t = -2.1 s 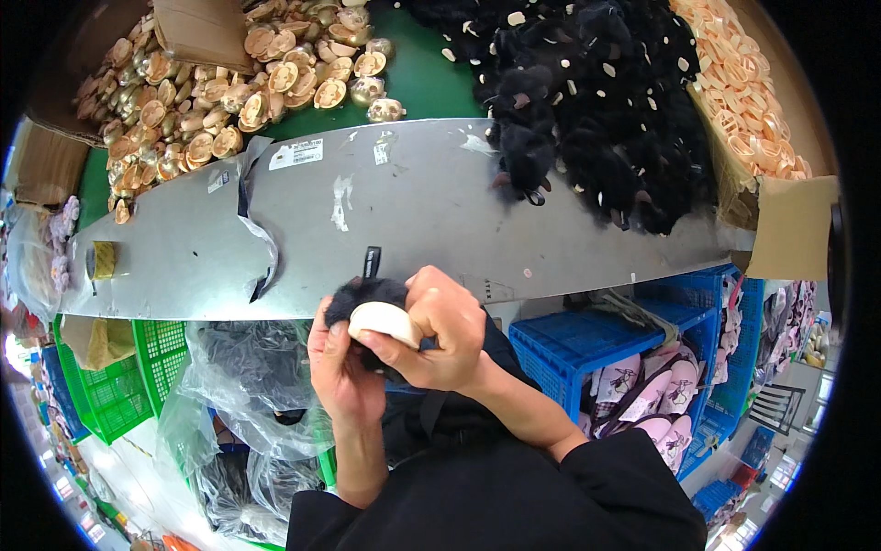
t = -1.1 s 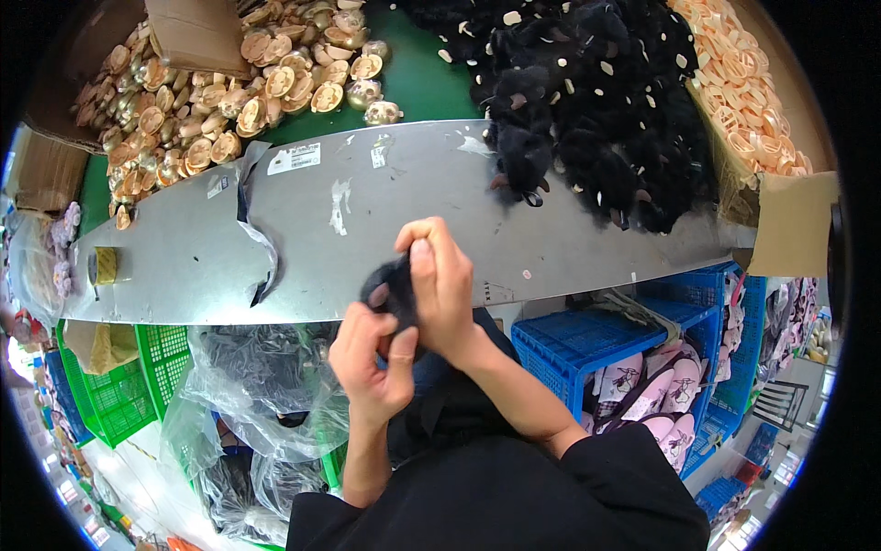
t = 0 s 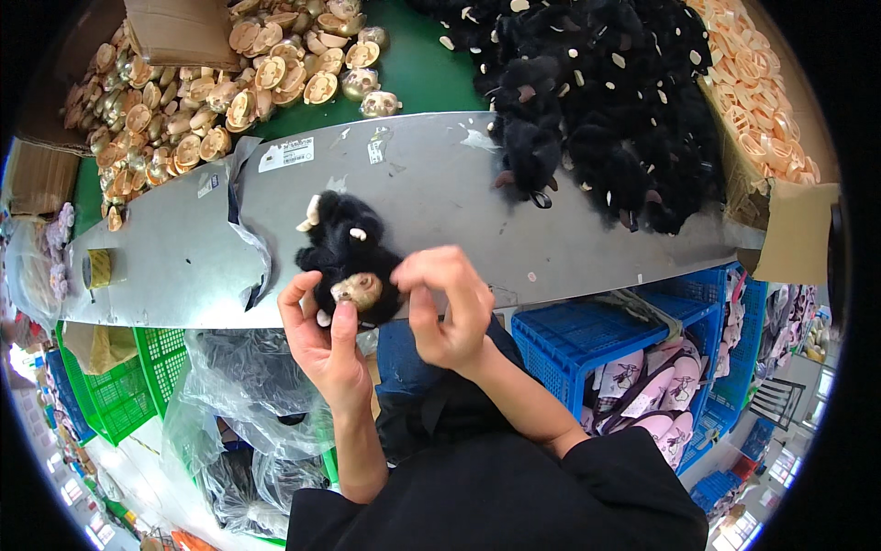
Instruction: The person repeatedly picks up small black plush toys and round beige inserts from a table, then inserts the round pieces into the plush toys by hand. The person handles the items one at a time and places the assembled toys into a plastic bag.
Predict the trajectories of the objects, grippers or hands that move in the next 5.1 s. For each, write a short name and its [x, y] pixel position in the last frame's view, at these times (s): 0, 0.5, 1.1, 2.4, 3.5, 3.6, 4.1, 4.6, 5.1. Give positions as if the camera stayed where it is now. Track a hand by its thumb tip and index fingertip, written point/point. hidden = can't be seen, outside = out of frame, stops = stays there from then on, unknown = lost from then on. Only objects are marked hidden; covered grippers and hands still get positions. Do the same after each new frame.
black plush toy with gold face: [350, 264] [362, 219] [349, 214] [354, 228] [305, 400] [309, 405] hidden hidden hidden
clear plastic bag of plush toys: [255, 394] [255, 394] [255, 394] [255, 394] [255, 394] [255, 394] [269, 393] [224, 441] [161, 439]
left hand: [349, 303]/[313, 272] [345, 246]/[330, 217] [355, 248]/[313, 218] [354, 268]/[311, 227] [291, 409]/[292, 403] [290, 413]/[289, 409] [247, 399]/[235, 396] [209, 450]/[185, 470] [185, 490]/[191, 487]
right hand: [415, 288]/[405, 283] [397, 214]/[394, 186] [389, 220]/[387, 188] [726, 263]/[703, 106] [341, 364]/[318, 344] [346, 353]/[333, 336] [307, 333]/[323, 358] [218, 395]/[254, 423] [49, 378]/[114, 413]

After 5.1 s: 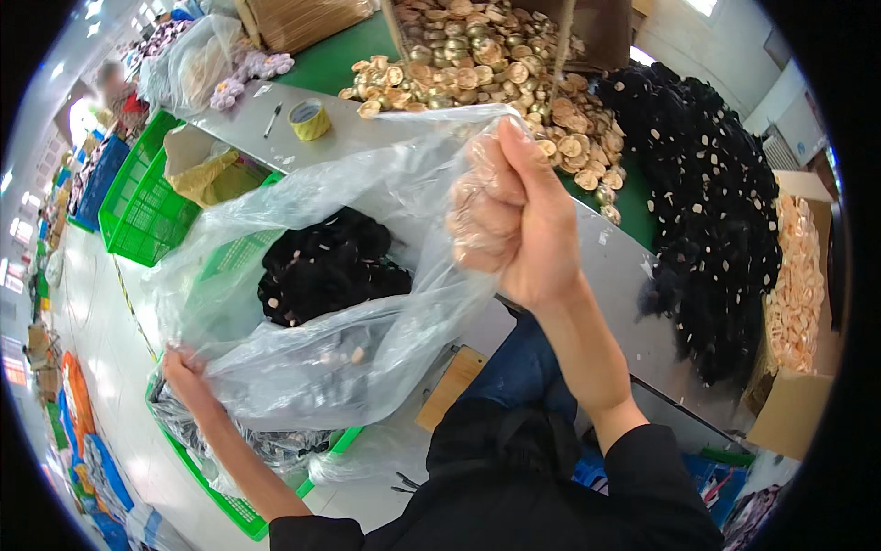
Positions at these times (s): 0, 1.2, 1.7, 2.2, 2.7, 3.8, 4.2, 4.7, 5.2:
clear plastic bag of plush toys: [330, 275] [331, 328] stops
black plush toy: hidden hidden hidden [683, 215] [566, 329] [577, 336] [528, 303] [509, 296] [502, 301]
left hand: [182, 345]/[192, 348] [574, 354]/[593, 352] [565, 327]/[571, 324] [592, 319]/[592, 305] [567, 329]/[565, 313] [575, 342]/[575, 315] [525, 292]/[519, 282] [528, 298]/[512, 279] [508, 297]/[498, 277]
right hand: [510, 129]/[522, 208] [706, 235]/[724, 218] [634, 200]/[642, 179] [693, 238]/[700, 221] [609, 359]/[609, 351] [593, 308]/[587, 319] [581, 198]/[588, 210] [581, 189]/[586, 181] [562, 188]/[569, 182]

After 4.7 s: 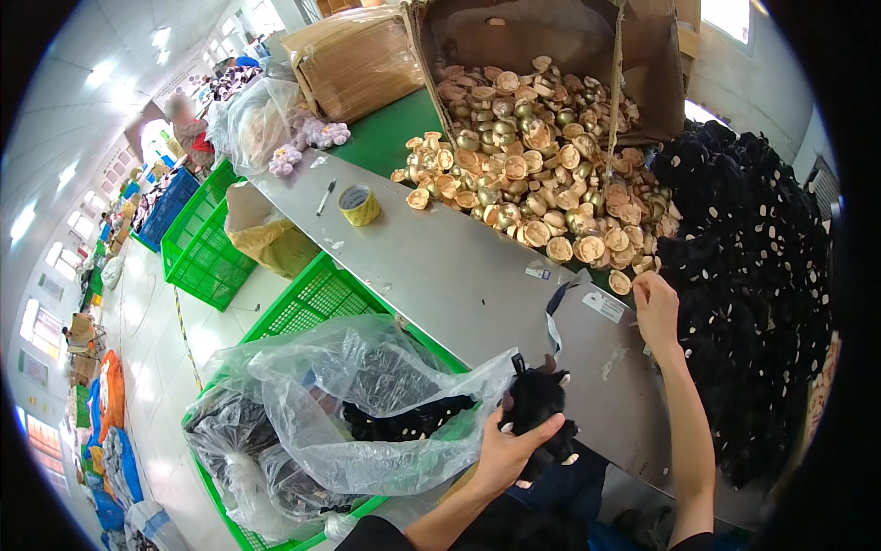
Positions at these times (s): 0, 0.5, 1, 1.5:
black plush toy: [537, 413] [529, 417] [494, 425] [545, 438]
left hand: [555, 418]/[544, 394] [535, 415]/[531, 391] [505, 443]/[508, 416] [559, 451]/[555, 420]
right hand: [634, 287]/[640, 277] [615, 284]/[623, 277] [609, 278]/[613, 260] [600, 274]/[613, 265]

